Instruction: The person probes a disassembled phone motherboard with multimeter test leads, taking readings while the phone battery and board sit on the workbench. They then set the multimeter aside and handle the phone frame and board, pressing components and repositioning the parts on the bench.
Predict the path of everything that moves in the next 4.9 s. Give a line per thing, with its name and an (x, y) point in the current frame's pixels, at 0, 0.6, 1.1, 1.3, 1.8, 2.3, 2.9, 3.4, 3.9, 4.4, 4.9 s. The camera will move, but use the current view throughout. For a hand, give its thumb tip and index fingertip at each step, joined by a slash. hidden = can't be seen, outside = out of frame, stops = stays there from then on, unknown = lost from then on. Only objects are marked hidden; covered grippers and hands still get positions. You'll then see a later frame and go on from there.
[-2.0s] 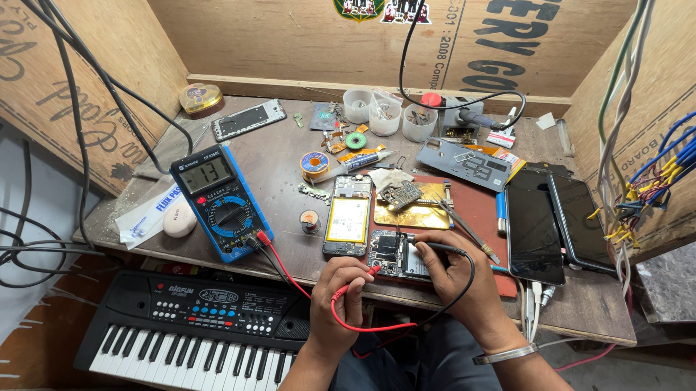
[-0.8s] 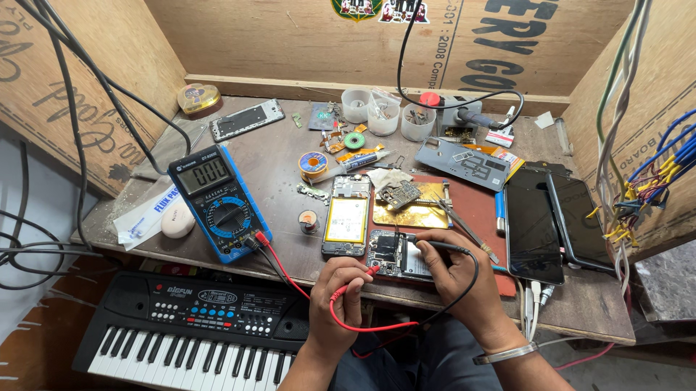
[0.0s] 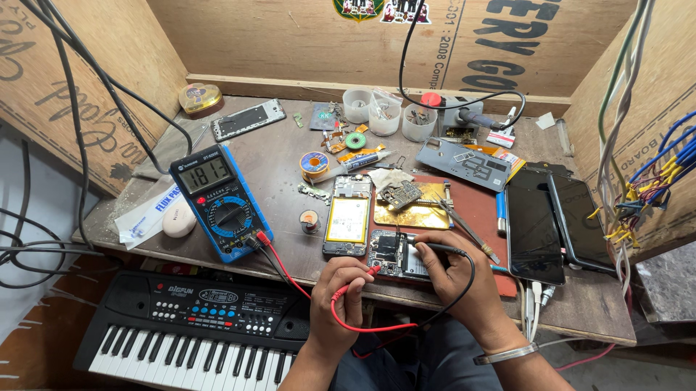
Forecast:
red multimeter probe: (358, 280) (358, 279) (358, 280) (358, 280) (354, 292) (389, 339) (405, 351) (522, 294) (636, 289) (525, 304) (464, 306)
black multimeter probe: (437, 245) (436, 247) (436, 248) (436, 248) (444, 264) (416, 381) (387, 369) (335, 336) (227, 325) (283, 310) (350, 315)
left hand: (362, 276)/(367, 277) (361, 277)/(367, 276) (362, 277)/(367, 276) (361, 275)/(367, 276) (375, 292)/(378, 284) (410, 382)/(418, 370) (392, 368)/(409, 357) (326, 338)/(336, 328) (216, 317)/(228, 315) (304, 316)/(302, 289) (366, 302)/(364, 296)
right hand: (420, 247)/(420, 240) (419, 247)/(419, 240) (419, 248)/(419, 241) (419, 247)/(419, 241) (423, 258)/(425, 244) (411, 384)/(392, 351) (426, 368)/(412, 372) (537, 323)/(539, 287) (625, 337)/(642, 297) (496, 354)/(514, 322) (463, 328)/(455, 306)

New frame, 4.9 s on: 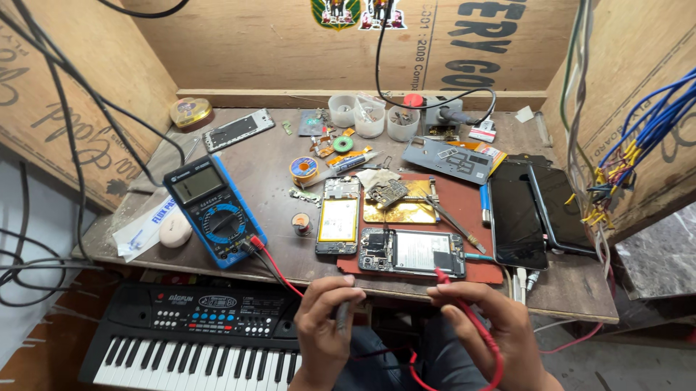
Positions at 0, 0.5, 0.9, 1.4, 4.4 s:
red multimeter probe: (452, 291) (438, 273) (434, 244) (427, 240) (420, 243)
black multimeter probe: (345, 308) (351, 285) stops
left hand: (360, 295)/(357, 289) (371, 276)/(351, 277) stops
right hand: (452, 312)/(445, 292) (434, 282)/(427, 259) (424, 246)/(420, 237) (415, 238)/(412, 234) (407, 244)/(407, 236)

